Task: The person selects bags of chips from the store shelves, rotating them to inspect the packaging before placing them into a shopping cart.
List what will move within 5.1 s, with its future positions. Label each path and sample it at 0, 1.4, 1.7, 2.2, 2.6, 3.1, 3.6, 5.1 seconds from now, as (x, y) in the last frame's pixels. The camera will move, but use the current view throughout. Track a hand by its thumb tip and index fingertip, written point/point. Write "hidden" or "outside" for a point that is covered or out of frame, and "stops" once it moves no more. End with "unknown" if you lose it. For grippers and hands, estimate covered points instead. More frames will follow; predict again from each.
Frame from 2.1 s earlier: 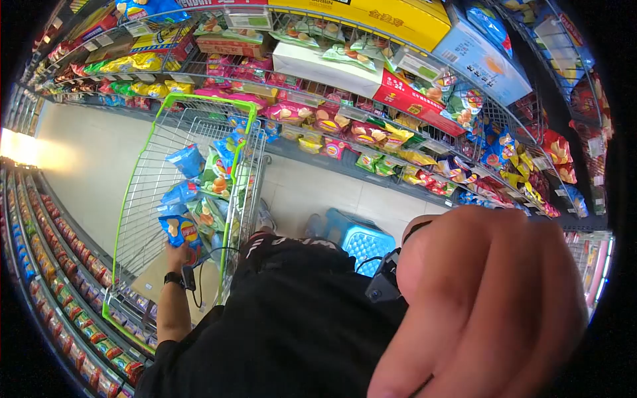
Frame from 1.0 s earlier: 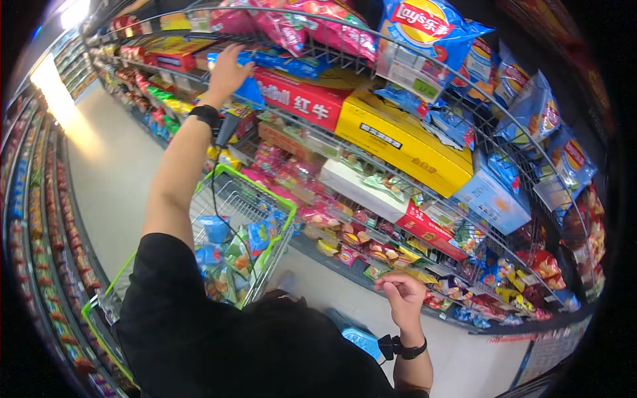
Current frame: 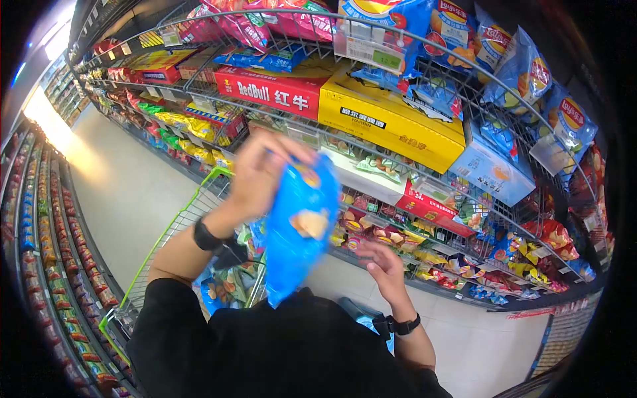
dark blue Lay's chip bag: (299, 221) (250, 320) (236, 328) (226, 331) (194, 315) (180, 313) (186, 314) (192, 300)
left hand: (281, 159)/(284, 160) (230, 327)/(228, 315) (213, 328)/(221, 321) (205, 334)/(198, 324) (199, 341)/(186, 325) (178, 324)/(170, 317) (193, 327)/(180, 317) (232, 277)/(234, 275)
right hand: (367, 263)/(367, 243) (250, 313)/(250, 313) (233, 329)/(236, 330) (217, 339)/(223, 330) (206, 350)/(203, 325) (226, 342)/(224, 335) (250, 338)/(248, 333) (283, 361)/(273, 362)

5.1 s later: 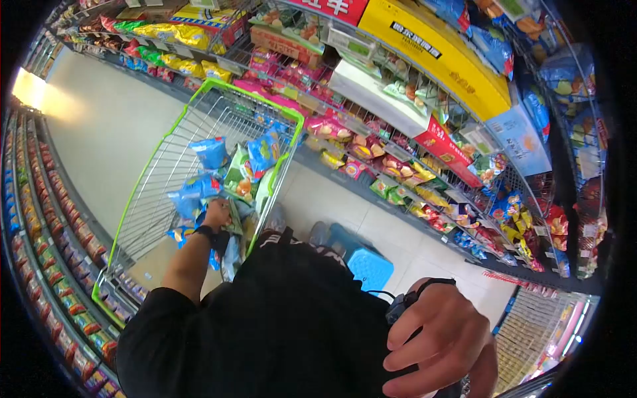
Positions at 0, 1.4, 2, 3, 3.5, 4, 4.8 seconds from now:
light green Lay's chip bag: (231, 214) (185, 152) (257, 184) (456, 236) (406, 219) (351, 161) (277, 105)
left hand: (229, 209)/(230, 206) (168, 162)/(170, 159) (230, 177)/(235, 178) (434, 277)/(438, 280) (393, 229)/(388, 190) (344, 163)/(336, 136) (269, 93)/(268, 87)

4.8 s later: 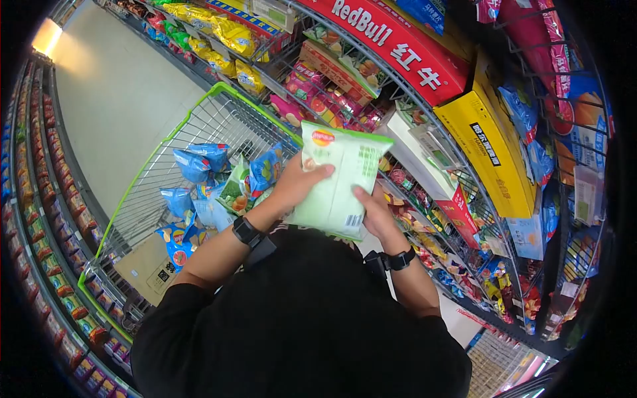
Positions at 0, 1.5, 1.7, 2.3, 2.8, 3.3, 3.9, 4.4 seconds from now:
light green Lay's chip bag: (336, 181) (324, 133) (331, 128) (318, 64) (316, 50) (310, 51) stops
light green Lay's chip bag: (237, 189) (237, 189) (237, 189) (237, 189) (237, 189) (237, 189) (239, 182) (220, 186)
left hand: (333, 170)/(328, 151) (318, 133)/(311, 112) (320, 126)/(316, 102) (303, 55)/(299, 44) (306, 34)/(300, 16) (232, 146)/(230, 141) (240, 198)/(225, 185) (216, 205)/(206, 196)
right hand: (355, 185)/(352, 172) (350, 156)/(366, 135) (347, 144)/(355, 124) (330, 80)/(334, 75) (323, 69)/(333, 55) (346, 149)/(343, 144) (347, 192)/(344, 184) (360, 226)/(356, 219)

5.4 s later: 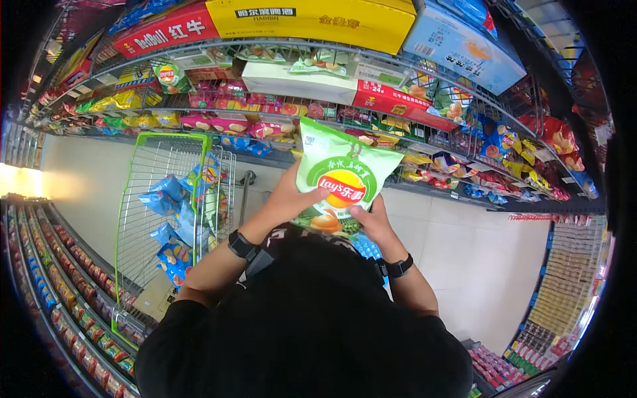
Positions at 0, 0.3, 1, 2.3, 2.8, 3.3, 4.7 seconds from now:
light green Lay's chip bag: (341, 181) (325, 185) (286, 170) (314, 200) (316, 178) (314, 173) (209, 98)
left hand: (329, 191)/(323, 161) (309, 194)/(300, 163) (290, 189)/(268, 161) (303, 197)/(298, 176) (295, 172)/(291, 159) (298, 179)/(300, 168) (182, 97)/(181, 90)
right hand: (349, 205)/(350, 181) (336, 200)/(336, 179) (308, 222)/(314, 170) (335, 192)/(335, 170) (329, 186)/(325, 177) (329, 180)/(320, 173) (204, 99)/(212, 86)

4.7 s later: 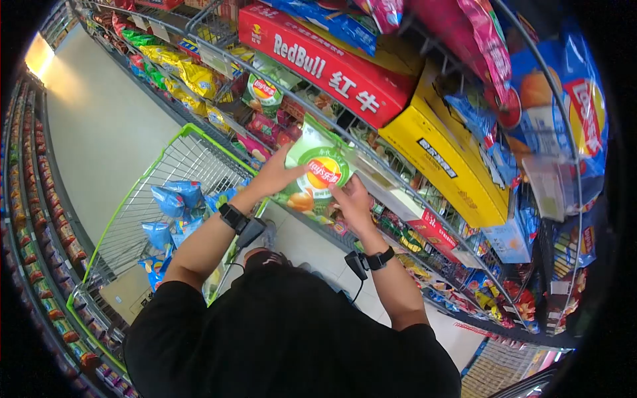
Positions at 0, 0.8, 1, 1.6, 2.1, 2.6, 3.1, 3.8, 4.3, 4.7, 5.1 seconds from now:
light green Lay's chip bag: (318, 171) (316, 113) (310, 112) (305, 118) stops
blue lime Lay's chip bag: (227, 197) (227, 197) (227, 197) (227, 197) (234, 204) (232, 205) (228, 204) (231, 213) (424, 305) (430, 310) (407, 317)
left hand: (310, 168)/(301, 148) (295, 98)/(294, 85) (274, 107)/(275, 96) (211, 201)/(205, 194) (214, 201)/(210, 199) (216, 206)/(216, 201) (216, 199)/(215, 191) (196, 215)/(193, 205) (395, 326)/(399, 317) (411, 336)/(420, 304) (409, 332)/(413, 303)
right hand: (331, 187)/(337, 171) (311, 132)/(318, 122) (315, 133)/(326, 120) (348, 167)/(346, 161) (405, 247)/(405, 252) (472, 355)/(471, 352) (548, 347)/(548, 341) (459, 322)/(460, 317) (438, 340)/(423, 312) (428, 331)/(435, 313) (417, 338)/(424, 311)

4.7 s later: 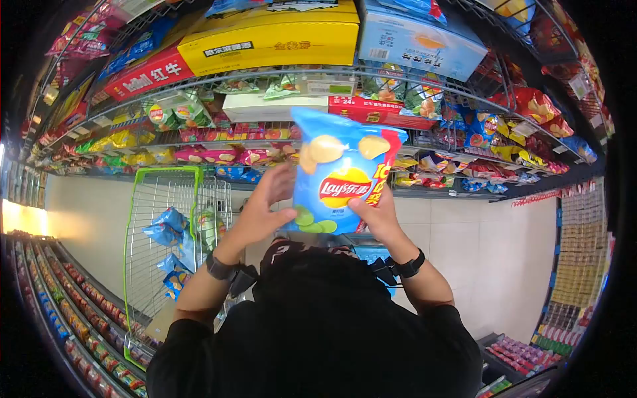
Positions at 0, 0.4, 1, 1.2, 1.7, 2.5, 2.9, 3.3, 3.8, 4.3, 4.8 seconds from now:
blue lime Lay's chip bag: (343, 174) (313, 198) (306, 166) (286, 173) (316, 191) (310, 190) (312, 170) (324, 179) (517, 94) (498, 77) (480, 69)
left hand: (299, 211)/(293, 168) (303, 210)/(292, 173) (302, 200)/(283, 166) (288, 186)/(267, 158) (305, 215)/(293, 175) (296, 177)/(297, 171) (309, 190)/(292, 161) (317, 184)/(304, 153) (471, 92)/(502, 54) (492, 77)/(480, 51) (350, 158)/(358, 146)
right hand: (348, 200)/(353, 174) (327, 216)/(330, 179) (309, 200)/(320, 163) (311, 204)/(315, 168) (330, 189)/(334, 168) (325, 181)/(317, 180) (319, 189)/(323, 167) (353, 180)/(355, 161) (520, 129)/(529, 109) (514, 99)/(522, 85) (396, 162)/(392, 151)

